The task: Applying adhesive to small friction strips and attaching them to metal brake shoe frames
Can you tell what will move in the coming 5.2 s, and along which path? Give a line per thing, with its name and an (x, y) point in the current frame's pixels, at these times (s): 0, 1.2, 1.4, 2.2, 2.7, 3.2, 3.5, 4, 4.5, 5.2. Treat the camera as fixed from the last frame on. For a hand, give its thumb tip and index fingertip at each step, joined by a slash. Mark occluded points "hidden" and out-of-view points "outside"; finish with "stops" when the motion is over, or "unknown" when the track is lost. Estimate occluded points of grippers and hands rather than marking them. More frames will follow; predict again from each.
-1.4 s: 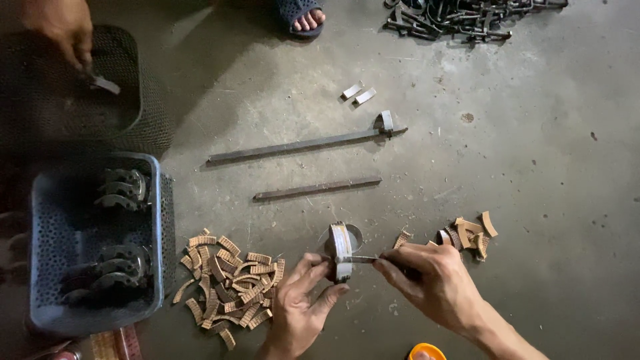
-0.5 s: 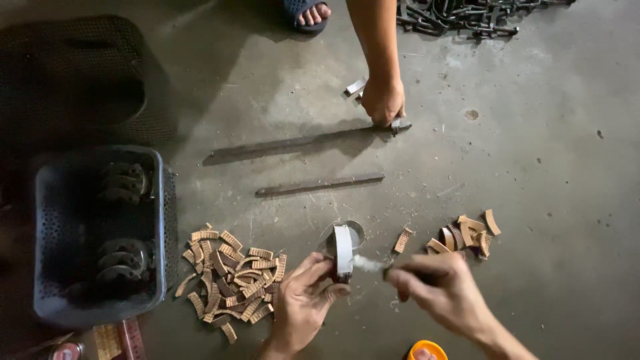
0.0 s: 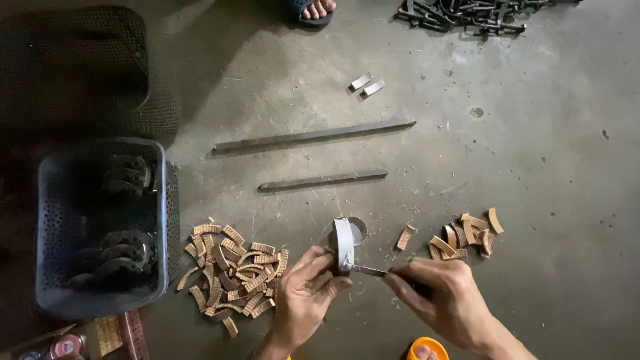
flat metal glue spatula: (380, 273) (394, 237) (418, 223) (399, 269) (377, 241) (362, 253) (353, 250) (361, 239) (352, 257) (372, 230)
curved metal brake shoe: (343, 245) (363, 261) (350, 205) (384, 116) stops
curved metal brake shoe: hidden hidden hidden hidden hidden hidden hidden hidden (55, 299) (289, 227)
left hand: (348, 284)/(348, 270) (357, 289)/(362, 270) (345, 224)/(348, 212) (388, 131)/(382, 134) (346, 268)/(339, 214) (340, 261)/(343, 218) (336, 264)/(320, 217) (11, 333)/outside (72, 302)/(57, 320) (295, 259)/(295, 245)
right hand: (388, 284)/(389, 285) (404, 243)/(401, 255) (425, 236)/(420, 243) (406, 280)/(400, 283) (389, 248)/(389, 246) (371, 253)/(377, 258) (362, 254)/(368, 266) (371, 246)/(377, 240) (360, 267)/(361, 257) (382, 244)/(376, 244)

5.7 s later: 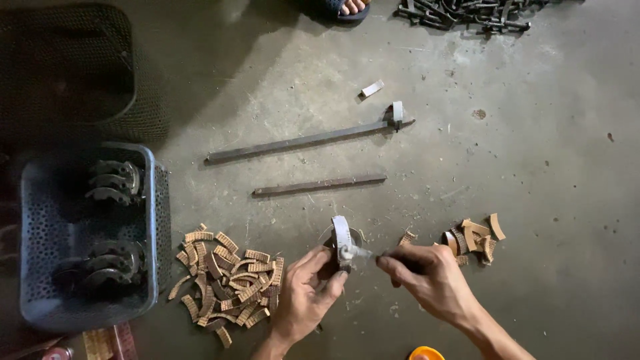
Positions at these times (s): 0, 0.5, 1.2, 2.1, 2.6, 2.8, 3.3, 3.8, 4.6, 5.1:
flat metal glue spatula: (371, 255) (370, 266) (379, 252) (409, 222) (412, 231) (419, 225) (540, 233) (507, 225) (397, 220) (414, 221)
curved metal brake shoe: (342, 241) (346, 244) (357, 269) (354, 157) (385, 111) (388, 110) stops
left hand: (342, 277)/(346, 270) (347, 277)/(350, 272) (349, 294)/(354, 290) (349, 183)/(346, 193) (382, 132)/(381, 122) (387, 133)/(380, 128) (456, 246)/(456, 245) (449, 230)/(446, 228) (387, 230)/(377, 218) (386, 238)/(377, 225)
right hand: (382, 265)/(378, 269) (384, 273)/(384, 271) (393, 261)/(389, 268) (411, 243)/(411, 234) (415, 248)/(413, 242) (423, 243)/(421, 237) (530, 246)/(527, 241) (503, 242)/(506, 232) (407, 234)/(402, 243) (424, 234)/(420, 231)

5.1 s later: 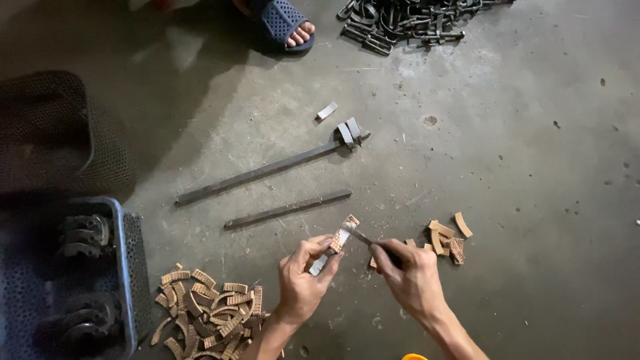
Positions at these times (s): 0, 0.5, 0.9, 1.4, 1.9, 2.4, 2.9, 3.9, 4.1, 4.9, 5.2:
flat metal glue spatula: (366, 241) (379, 219) (348, 206) (334, 248) (344, 245) (384, 217) (378, 258) (369, 263) (373, 261) (430, 239) (407, 232)
curved brown friction strip: (343, 234) (341, 254) (339, 245) (322, 232) (324, 236) (291, 193) (300, 109) stops
curved brown friction strip: (373, 263) (373, 263) (373, 263) (373, 263) (373, 263) (373, 263) (373, 263) (373, 263) (373, 263) (371, 257) (354, 229)
left hand: (341, 262)/(330, 250) (328, 252)/(335, 237) (337, 265)/(323, 232) (325, 260)/(310, 244) (325, 260)/(314, 247) (286, 211)/(281, 199) (272, 126)/(266, 107) (210, 193)/(210, 177) (261, 225)/(259, 208) (369, 256)/(364, 247) (340, 238)/(345, 222)
right hand: (376, 253)/(373, 250) (384, 245)/(379, 234) (354, 230)/(352, 224) (347, 258)/(340, 266) (353, 254)/(351, 254) (394, 232)/(387, 239) (388, 275)/(386, 276) (381, 277)/(376, 281) (384, 275)/(378, 282) (436, 253)/(441, 244) (417, 252)/(410, 241)

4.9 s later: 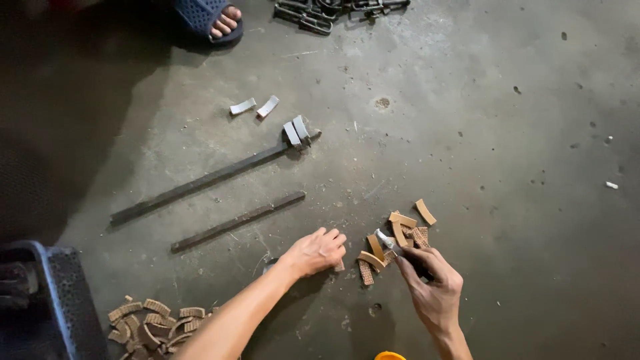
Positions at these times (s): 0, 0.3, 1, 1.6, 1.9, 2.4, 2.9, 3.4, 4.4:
flat metal glue spatula: (392, 246) (365, 244) (261, 295) (262, 289) (285, 256) (234, 269) (247, 290) (255, 301) (271, 296)
curved brown friction strip: (339, 263) (305, 249) (216, 309) (223, 310) (218, 311) (236, 312) (213, 307) (219, 304) (217, 310)
left hand: (339, 260)/(333, 252) (296, 255)/(299, 237) (237, 324)/(218, 321) (243, 328)/(222, 332) (233, 325)/(216, 315) (248, 302)/(229, 271) (231, 325)/(214, 311) (234, 321)/(217, 324) (226, 330)/(212, 322)
right hand: (398, 261)/(404, 251) (376, 265)/(369, 252) (273, 302)/(273, 315) (274, 302)/(275, 297) (299, 278)/(295, 278) (246, 293)/(241, 285) (260, 306)/(261, 314) (267, 307)/(273, 322) (284, 310)/(279, 295)

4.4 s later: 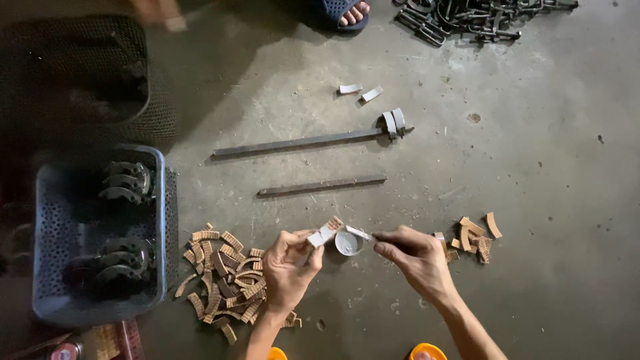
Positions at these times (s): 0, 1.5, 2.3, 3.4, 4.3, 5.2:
flat metal glue spatula: (366, 236) hidden (370, 246) (354, 242) (363, 214) (366, 249)
curved brown friction strip: (325, 232) (302, 214) (302, 214) (336, 221) (342, 224) (327, 101)
left hand: (324, 253)/(314, 243) (346, 251)/(346, 214) (306, 238)/(292, 222) (336, 246)/(322, 239) (341, 247)/(328, 244) (320, 110)/(316, 101)
right hand: (377, 249)/(372, 237) (383, 235)/(381, 243) (381, 257)/(384, 257) (367, 248)/(358, 254) (374, 229)/(371, 226) (376, 260)/(372, 259)

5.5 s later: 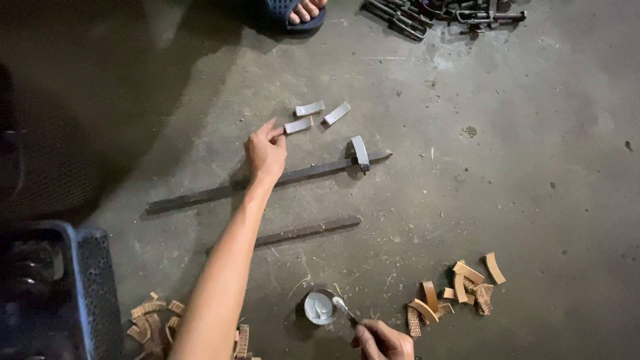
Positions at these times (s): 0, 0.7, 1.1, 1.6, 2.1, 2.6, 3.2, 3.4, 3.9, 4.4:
flat metal glue spatula: (348, 314) (502, 308) (476, 314) (360, 337) (324, 326) (319, 331) (312, 330) (315, 345) (352, 301) (308, 309)
curved brown friction strip: (413, 320) hidden hidden (286, 328) (275, 331) (283, 328) (286, 326) (286, 327) (293, 336) (306, 349)
left hand: (278, 139)/(273, 119) (412, 316)/(409, 316) (412, 337)/(424, 325) (278, 321)/(289, 301) (267, 321)/(257, 302) (274, 329)/(270, 308) (289, 355)/(272, 349) (290, 352)/(273, 354) (292, 353)/(276, 340) (293, 331)/(288, 303)
right hand: (360, 329)/(357, 329) (499, 333)/(508, 319) (479, 339)/(484, 326) (370, 350)/(377, 342) (341, 352)/(333, 352) (334, 355)/(327, 356) (324, 346)/(317, 353) outside (362, 328)/(356, 322) (318, 344)/(311, 334)

